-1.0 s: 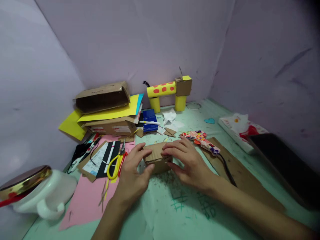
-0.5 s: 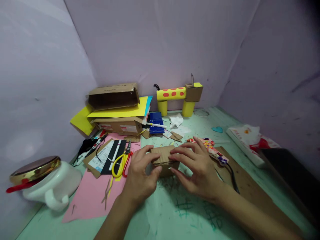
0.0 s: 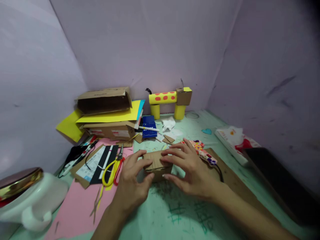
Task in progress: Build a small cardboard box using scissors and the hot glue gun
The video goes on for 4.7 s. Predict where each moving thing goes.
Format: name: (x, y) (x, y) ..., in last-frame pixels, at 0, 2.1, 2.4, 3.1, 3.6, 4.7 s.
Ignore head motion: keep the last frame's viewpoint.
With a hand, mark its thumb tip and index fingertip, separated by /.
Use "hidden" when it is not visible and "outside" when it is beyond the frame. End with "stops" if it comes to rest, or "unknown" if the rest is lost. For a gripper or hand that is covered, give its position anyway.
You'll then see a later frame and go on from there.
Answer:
crumpled white tissue: (169, 123) hidden (195, 168) (185, 126) (174, 129) (174, 129)

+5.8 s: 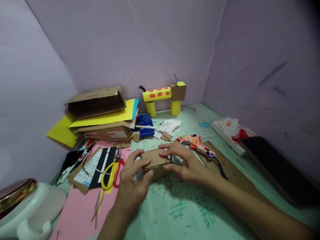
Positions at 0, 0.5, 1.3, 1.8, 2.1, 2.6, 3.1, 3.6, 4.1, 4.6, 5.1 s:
left hand: (149, 169)/(151, 161) (149, 169)/(150, 161) (150, 168)/(143, 151) (150, 168)/(144, 153) (152, 172)/(142, 149) (151, 171)/(144, 150) (150, 168)/(142, 149) (156, 169)/(153, 153) (159, 175)/(157, 158) stops
right hand: (164, 167)/(160, 157) (163, 169)/(161, 158) (158, 167)/(158, 155) (158, 167)/(158, 156) (160, 168)/(159, 157) (165, 168)/(159, 153) (164, 166)/(164, 157) (160, 171)/(160, 158) (176, 162)/(168, 147) (205, 142)/(202, 144) (200, 144)/(198, 145)

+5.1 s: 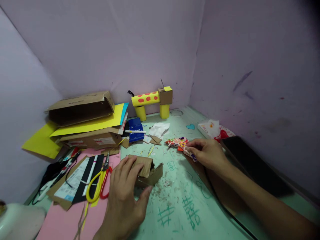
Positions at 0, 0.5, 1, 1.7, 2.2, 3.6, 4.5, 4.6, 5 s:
floral-patterned hot glue gun: (181, 144) (182, 145) (182, 153) (184, 172) (182, 173) (185, 171) (186, 169) (186, 169) (189, 164)
left hand: (145, 182)/(143, 164) (145, 182)/(143, 165) (145, 183)/(143, 165) (143, 187)/(144, 167) (144, 189)/(145, 167) (145, 188)/(144, 167) stops
right hand: (187, 147)/(185, 148) (191, 140)/(192, 145) unknown

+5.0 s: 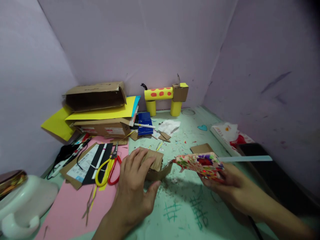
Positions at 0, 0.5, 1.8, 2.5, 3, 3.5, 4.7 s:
small brown cardboard box: (155, 165) (156, 165) (156, 165) (156, 165) (156, 165) (156, 165) (147, 165)
floral-patterned hot glue gun: (200, 164) (202, 162) (202, 162) (200, 163) (203, 142) (187, 137) (189, 138)
left hand: (153, 178)/(154, 159) (153, 179)/(154, 159) (153, 177)/(154, 158) (153, 178)/(155, 159) (153, 177)/(156, 159) (153, 178)/(155, 158) (152, 171)/(146, 155)
right hand: (198, 177)/(196, 170) (201, 175)/(197, 164) (201, 175)/(193, 161) (199, 176)/(194, 167) (202, 154)/(204, 157) (185, 144)/(189, 144) (159, 174)/(151, 151)

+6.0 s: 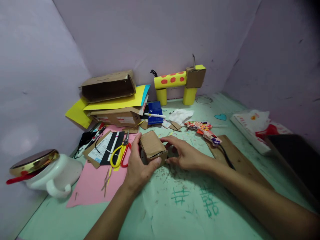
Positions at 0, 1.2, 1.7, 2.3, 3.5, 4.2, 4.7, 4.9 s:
small brown cardboard box: (153, 148) (155, 153) (156, 152) (141, 143) (155, 153) stops
left hand: (160, 157)/(142, 134) (159, 162)/(143, 134) (161, 160)/(145, 134) (126, 139)/(132, 132) (159, 160)/(146, 137) (160, 158)/(147, 137) (161, 157)/(143, 134) (161, 156)/(144, 135)
right hand: (166, 162)/(156, 142) (169, 171)/(156, 133) (165, 168)/(154, 134) (179, 120)/(174, 122) (160, 164)/(155, 137) (161, 161)/(156, 135) stops

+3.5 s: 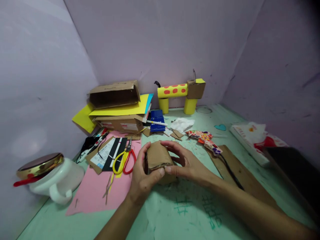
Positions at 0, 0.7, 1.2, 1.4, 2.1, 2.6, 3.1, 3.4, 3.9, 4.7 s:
left hand: (164, 167)/(150, 144) (164, 165)/(151, 144) (165, 164)/(147, 141) (165, 164)/(148, 142) (165, 163)/(147, 142) (157, 165)/(148, 140) (130, 144)/(127, 136) (166, 161)/(150, 141) (152, 148)/(149, 140) (169, 173)/(162, 149)
right hand: (164, 171)/(159, 144) (165, 168)/(159, 143) (166, 167)/(158, 143) (166, 166)/(159, 143) (162, 167)/(158, 143) (169, 173)/(162, 145) (171, 173)/(163, 144) (166, 177)/(157, 147) (170, 173)/(162, 144) (174, 165)/(169, 164)

